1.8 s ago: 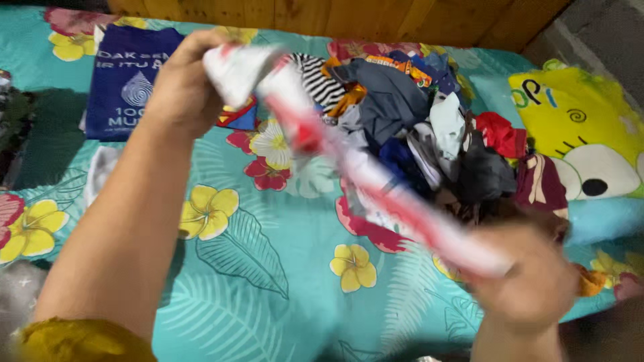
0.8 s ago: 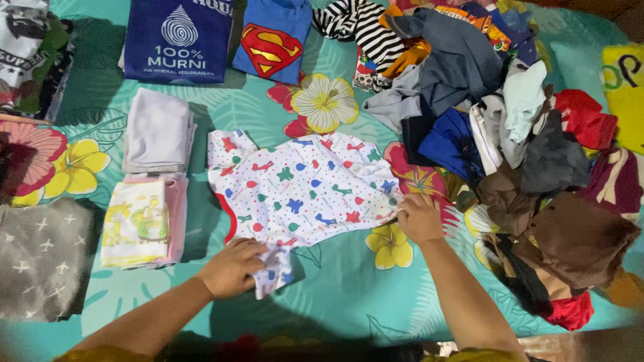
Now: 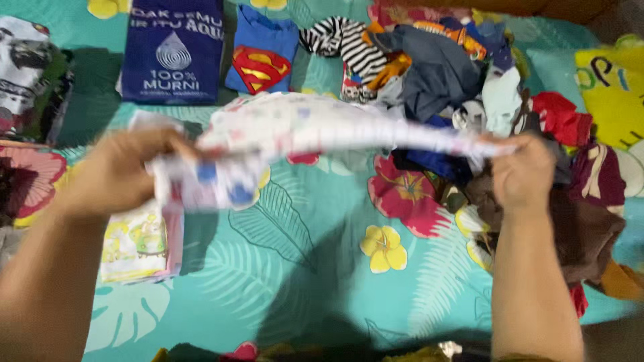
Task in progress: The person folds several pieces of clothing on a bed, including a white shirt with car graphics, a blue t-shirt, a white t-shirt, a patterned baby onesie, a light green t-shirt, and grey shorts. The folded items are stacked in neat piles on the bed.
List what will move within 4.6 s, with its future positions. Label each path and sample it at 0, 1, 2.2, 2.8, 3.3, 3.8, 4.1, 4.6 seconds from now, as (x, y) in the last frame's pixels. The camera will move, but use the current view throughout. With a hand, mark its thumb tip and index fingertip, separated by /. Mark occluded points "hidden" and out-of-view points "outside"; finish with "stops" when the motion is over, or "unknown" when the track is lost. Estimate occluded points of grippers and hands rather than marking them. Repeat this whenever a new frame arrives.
white patterned baby onesie with red collar: (312, 131) (311, 217) (311, 219) (310, 217) (319, 216) (320, 228) stops
left hand: (183, 178)/(189, 164) (238, 253)/(221, 229) (246, 182)/(234, 191) (239, 182)/(229, 188) (253, 164)/(250, 163) (228, 245)/(238, 244) (272, 237)/(274, 216) (281, 246)/(269, 207)
right hand: (490, 154)/(497, 147) (409, 223)/(420, 208) (382, 188)/(378, 178) (415, 173)/(420, 171) (392, 178)/(393, 167) (415, 209)/(405, 204) (361, 204)/(370, 185) (393, 203)/(418, 196)

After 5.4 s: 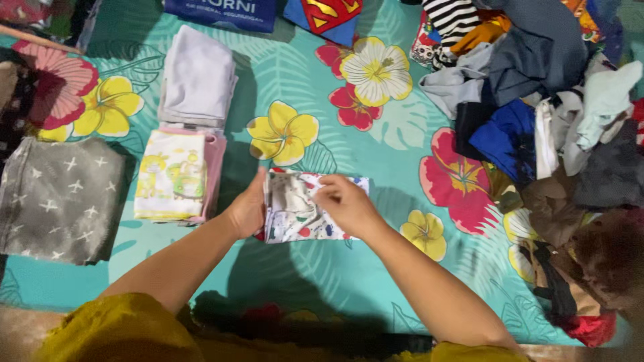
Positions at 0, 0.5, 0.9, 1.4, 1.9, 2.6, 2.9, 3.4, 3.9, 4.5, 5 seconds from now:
white patterned baby onesie with red collar: (314, 206) (314, 200) (316, 211) (278, 187) outside outside outside outside hidden hidden hidden
pale green tank top: (607, 101) (607, 101) (607, 101) (607, 101) (607, 101) (607, 101) (607, 101) (607, 101) (607, 101) (607, 101) (485, 170)
left hand: (266, 172)/(293, 184) (271, 188)/(262, 178) (285, 172)/(329, 197) (240, 182)/(265, 181) outside outside outside outside (235, 123)/(211, 90) (355, 192)/(344, 179) (367, 190)/(357, 186)
right hand: (317, 199)/(322, 183) (351, 206)/(370, 189) (333, 251)/(327, 232) (313, 307)/(302, 282) (338, 234)/(334, 203) (322, 237)/(334, 228) (318, 242)/(331, 232) (314, 245)/(322, 231) (408, 222)/(417, 208) (532, 158)/(558, 148) (452, 196)/(453, 184)

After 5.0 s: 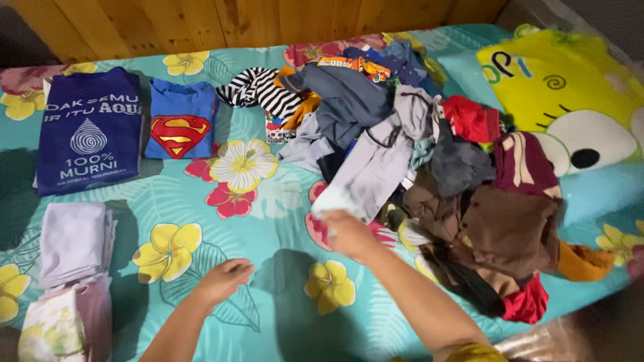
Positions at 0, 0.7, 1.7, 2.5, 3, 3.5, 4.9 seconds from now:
pale green tank top: (337, 202) (246, 313) (235, 310) (232, 258) (230, 293) (254, 310) (160, 302)
left hand: (249, 270)/(249, 268) (241, 296)/(250, 283) (183, 316)/(184, 303) (156, 317)/(159, 308) outside/(221, 356) (167, 336)/(175, 324) (77, 285)/(89, 271)
right hand: (330, 235)/(327, 224) (284, 300)/(284, 276) (268, 297)/(273, 290) (335, 275)/(331, 266) outside/(251, 338) (318, 318)/(308, 305) (294, 242)/(291, 211)

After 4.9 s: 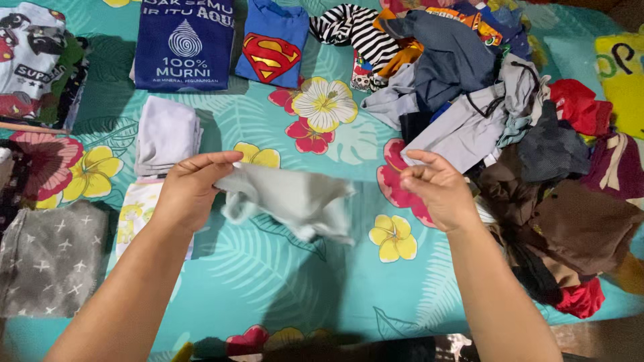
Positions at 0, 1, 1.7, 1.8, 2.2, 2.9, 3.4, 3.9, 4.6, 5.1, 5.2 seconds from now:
pale green tank top: (289, 199) (280, 243) (307, 173) (314, 185) (325, 238) (321, 245) (320, 234) (329, 166) (319, 208) (314, 198) (314, 197)
left hand: (228, 165)/(238, 156) (241, 211)/(257, 204) (211, 179)/(206, 159) (210, 190)/(209, 174) (198, 203)/(201, 197) (326, 231)/(323, 213) (284, 209)/(297, 203) (279, 198)/(292, 189) (304, 204)/(281, 189) (309, 219)/(311, 191) (315, 221)/(315, 194)
right hand: (403, 182)/(407, 154) (301, 233)/(296, 234) (405, 175)/(406, 153) (414, 182)/(414, 165) (439, 214)/(447, 203) (341, 236)/(326, 187) (363, 217)/(370, 206) (369, 202)/(375, 196) (343, 200)/(351, 192) (323, 207)/(324, 185) (315, 212)/(316, 190)

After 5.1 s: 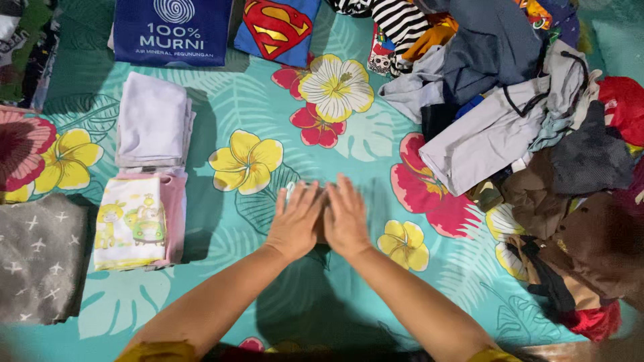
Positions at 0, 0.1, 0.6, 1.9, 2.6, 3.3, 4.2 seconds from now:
pale green tank top: (320, 209) (320, 208) (321, 215) (141, 121) (155, 137) stops
light grey hooded shirt with black drawstring: (495, 129) (495, 129) (495, 129) (495, 129) (495, 129) (379, 222) (311, 237)
left hand: (312, 224)/(316, 194) (319, 226)/(320, 196) (304, 211)/(287, 196) (149, 125)/(153, 124) (219, 155)/(221, 162) (262, 173)/(271, 184) (309, 315)/(329, 289)
right hand: (328, 211)/(331, 187) (319, 216)/(322, 191) (343, 214)/(369, 196) (338, 209)/(325, 210) (443, 179)/(472, 186) (328, 351)/(313, 323) (368, 232)/(379, 201)

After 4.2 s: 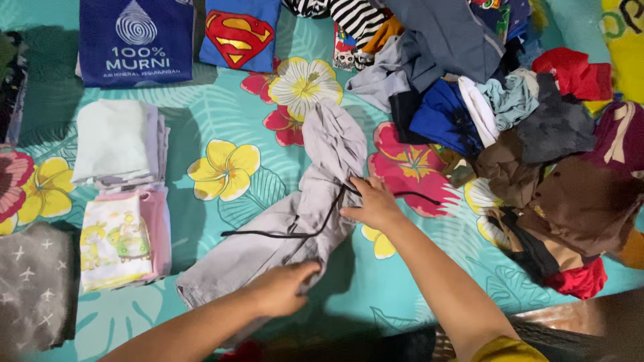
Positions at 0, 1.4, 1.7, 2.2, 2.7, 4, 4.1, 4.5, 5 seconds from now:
light grey hooded shirt with black drawstring: (292, 226) (307, 229) (311, 232) (341, 212) (355, 152) (333, 204) (334, 206) (327, 192) (331, 197)
left hand: (298, 299)/(314, 272) (235, 167)/(229, 167) (321, 192)/(331, 169) (421, 122)/(403, 131) outside (254, 206)/(262, 204) (265, 193)/(273, 195) (188, 151)/(205, 138) (277, 249)/(256, 234)
right hand: (347, 214)/(354, 184) (386, 244)/(396, 234) (387, 224)/(387, 219) (406, 210)/(424, 154) (541, 152)/(540, 136) (425, 205)/(434, 204) (418, 205)/(432, 200) (422, 208)/(431, 208) (418, 235)/(424, 234)

